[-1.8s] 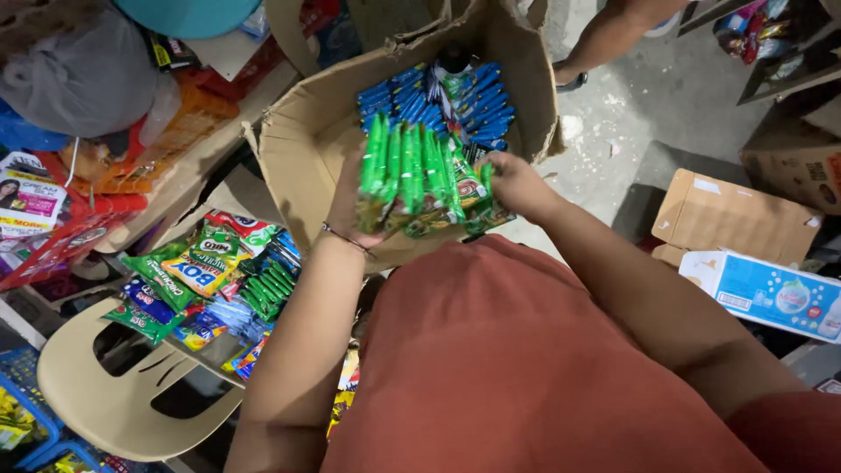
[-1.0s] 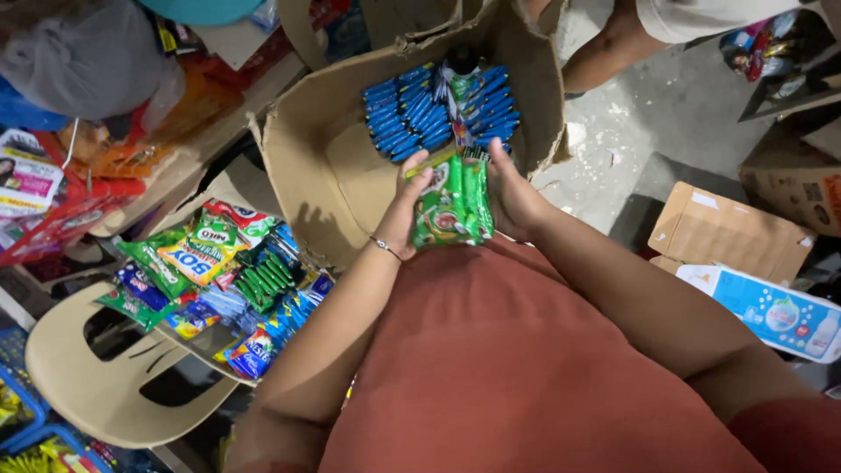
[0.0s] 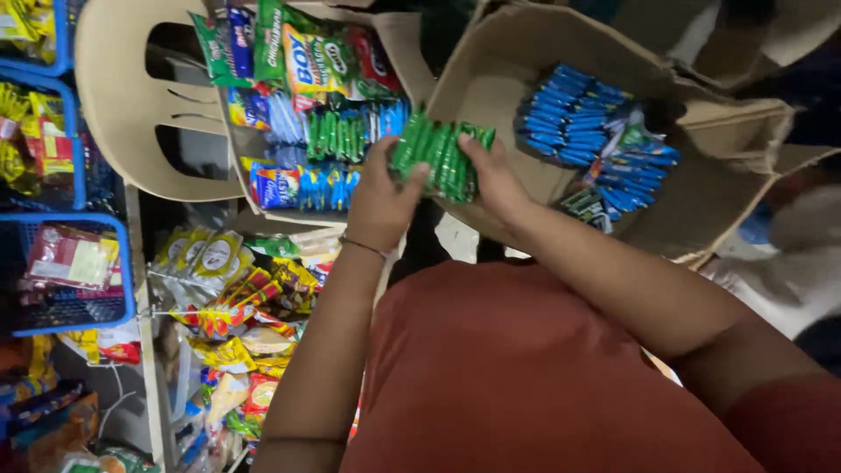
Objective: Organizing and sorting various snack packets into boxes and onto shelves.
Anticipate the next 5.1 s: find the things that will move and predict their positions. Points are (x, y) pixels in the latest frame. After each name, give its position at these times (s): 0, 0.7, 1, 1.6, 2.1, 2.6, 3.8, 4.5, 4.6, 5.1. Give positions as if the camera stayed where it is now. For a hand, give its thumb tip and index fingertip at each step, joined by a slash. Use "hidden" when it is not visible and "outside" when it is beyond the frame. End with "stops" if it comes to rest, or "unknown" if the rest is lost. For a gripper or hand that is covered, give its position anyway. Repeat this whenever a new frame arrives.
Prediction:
bundle of green sachets: (440, 158) (393, 122) (392, 131) (381, 120) (386, 128) stops
black and white Mr. Gulaman packets: (587, 210) (587, 210) (587, 210) (587, 210) (587, 210) (587, 210) (629, 205) (682, 164) (696, 166) (673, 213)
left hand: (423, 168)/(395, 138) (392, 162)/(397, 150) (379, 151)/(372, 143) (364, 124)/(355, 100) (390, 148)/(395, 120) (466, 165)/(474, 158) (633, 208)/(643, 174) (725, 149)/(711, 144) (756, 138)/(746, 136) (726, 192)/(714, 172)
right hand: (465, 136)/(461, 130) (352, 112)/(388, 87) (390, 121)/(418, 113) (408, 130)/(425, 132) (387, 153)/(389, 139) (544, 208)/(539, 208) (671, 199)/(669, 200) (706, 221)/(743, 195) (703, 224)/(744, 190) (782, 183)/(721, 177)

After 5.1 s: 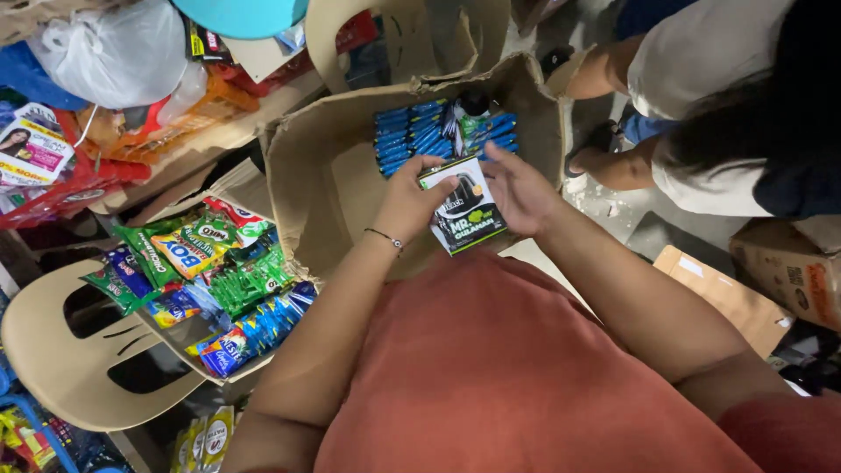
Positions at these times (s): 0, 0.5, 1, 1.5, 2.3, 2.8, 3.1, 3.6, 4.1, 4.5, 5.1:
black and white Mr. Gulaman packets: (463, 204) (461, 190) (454, 161) (336, 222) (229, 245) (234, 244) (240, 247) stops
strip of blue sachets: (428, 135) (428, 135) (428, 135) (428, 135) (428, 135) (428, 135) (428, 135) (428, 135) (430, 148) (426, 194) (386, 221)
left hand: (457, 181)/(449, 168) (426, 209)/(430, 156) (445, 177)/(437, 159) (339, 241)/(319, 225) (237, 247)/(233, 238) (244, 254)/(226, 236) (262, 237)/(268, 222) (399, 238)/(405, 230) (426, 220)/(427, 208) (408, 194)/(429, 195) (339, 218)/(322, 175)
right hand: (494, 147)/(456, 168) (477, 184)/(478, 147) (474, 155)/(491, 115) (371, 218)/(359, 199) (281, 288)/(279, 276) (311, 247)/(311, 250) (415, 211)/(415, 211) (443, 183)/(446, 178) (447, 182)/(451, 182) (452, 203)/(448, 196) (383, 219)/(384, 206)

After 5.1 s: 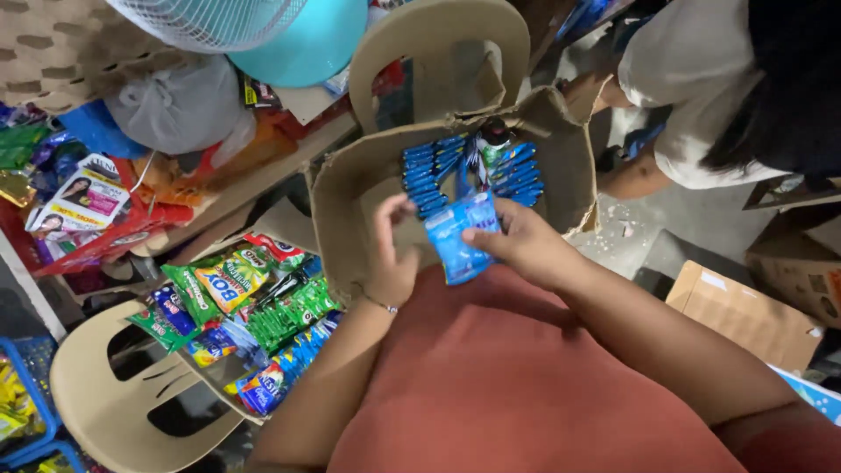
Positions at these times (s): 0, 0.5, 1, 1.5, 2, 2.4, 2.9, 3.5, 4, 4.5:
strip of blue sachets: (463, 236) (464, 200) (472, 190) (449, 220) (428, 217) (436, 227) (445, 230) (428, 219) (453, 229) (463, 213)
left hand: (415, 238)/(404, 197) (432, 247)/(443, 233) (443, 258)/(443, 231) (417, 212)/(429, 197) (428, 208)/(406, 171) (421, 212)/(422, 170) (435, 226)/(416, 188) (379, 200)/(417, 188) (420, 217)/(436, 185) (433, 205)/(429, 173)
right hand: (467, 233)/(461, 222) (479, 205)/(485, 194) (480, 182)/(508, 155) (463, 210)/(485, 176) (444, 243)/(463, 185) (449, 221)/(444, 189) (456, 197)/(455, 191) (475, 279)/(446, 233) (487, 193)/(481, 197) (506, 179)/(469, 185)

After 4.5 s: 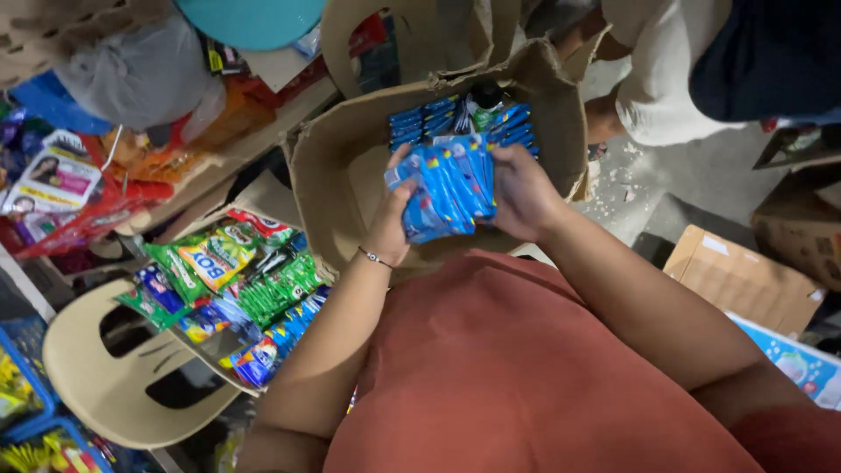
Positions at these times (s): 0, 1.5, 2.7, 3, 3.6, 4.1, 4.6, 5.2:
strip of blue sachets: (444, 188) (216, 333) (225, 322) stops
strip of blue sachets: (406, 127) (406, 127) (406, 127) (406, 127) (423, 202) (450, 199) (449, 188) (432, 165)
left hand: (410, 181)/(408, 145) (223, 345)/(203, 346) (284, 326)/(285, 318) (350, 302)/(350, 293) (400, 217)/(426, 220) (433, 188)/(433, 178) (435, 219)/(443, 192) (429, 205)/(428, 179)
right hand: (489, 150)/(449, 158) (222, 326)/(220, 312) (370, 229)/(367, 223) (429, 204)/(430, 196) (455, 226)/(442, 222) (454, 209)/(444, 189) (442, 202)/(444, 186) (433, 181)/(434, 165)

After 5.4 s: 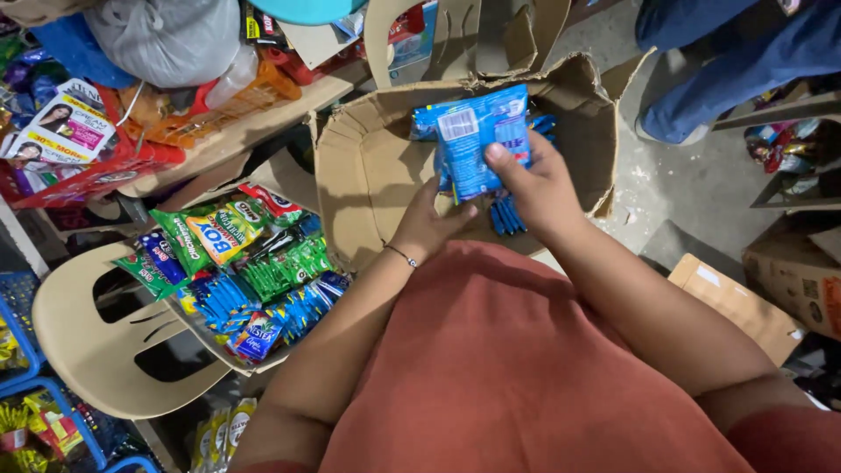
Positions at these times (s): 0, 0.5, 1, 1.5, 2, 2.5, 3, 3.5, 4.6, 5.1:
strip of blue sachets: (482, 142) (474, 177) (436, 153) (449, 204) (459, 200) (454, 205) (450, 205) (463, 218) stops
left hand: (472, 209)/(461, 178) (428, 159)/(443, 153) (431, 145)/(436, 129) (432, 188)/(435, 175) (443, 184)/(443, 164) (416, 166)/(451, 168) (419, 191)/(423, 161) (438, 182)/(456, 177) (420, 184)/(455, 183) (454, 210)/(455, 189)
right hand: (490, 149)/(483, 142) (488, 174)/(477, 172) (483, 215)/(492, 135) (474, 169)/(470, 169) (493, 158)/(488, 160) (472, 195)/(464, 178) (480, 169)/(473, 172) (503, 210)/(483, 167) (488, 187)/(477, 184) (492, 190)/(487, 189)

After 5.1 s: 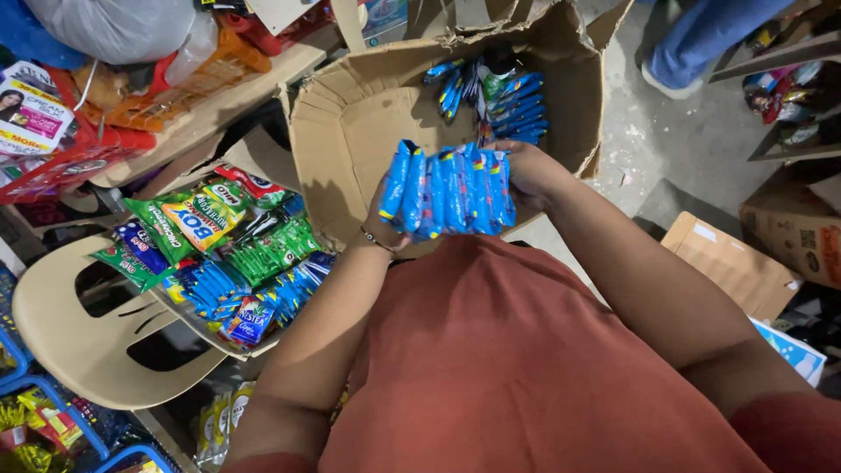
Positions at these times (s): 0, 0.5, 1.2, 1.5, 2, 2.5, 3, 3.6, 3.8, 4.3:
strip of blue sachets: (448, 191) (419, 166) (447, 174) (474, 174) (452, 167) (306, 244) (245, 263) (269, 261) stops
left hand: (437, 182)/(437, 159) (418, 166)/(414, 137) (381, 161)/(423, 142) (423, 154)/(427, 145) (409, 178)/(406, 165) (285, 280)/(239, 279) (228, 288)/(195, 289) (252, 292)/(227, 293) (249, 290)/(228, 289) (340, 222)/(331, 204)
right hand: (477, 158)/(472, 158) (526, 167)/(497, 138) (518, 109)/(447, 138) (511, 124)/(464, 144) (476, 121)/(441, 142) (335, 180)/(323, 194) (256, 230)/(279, 218) (292, 250)/(292, 228) (299, 252)/(299, 223) (433, 200)/(426, 191)

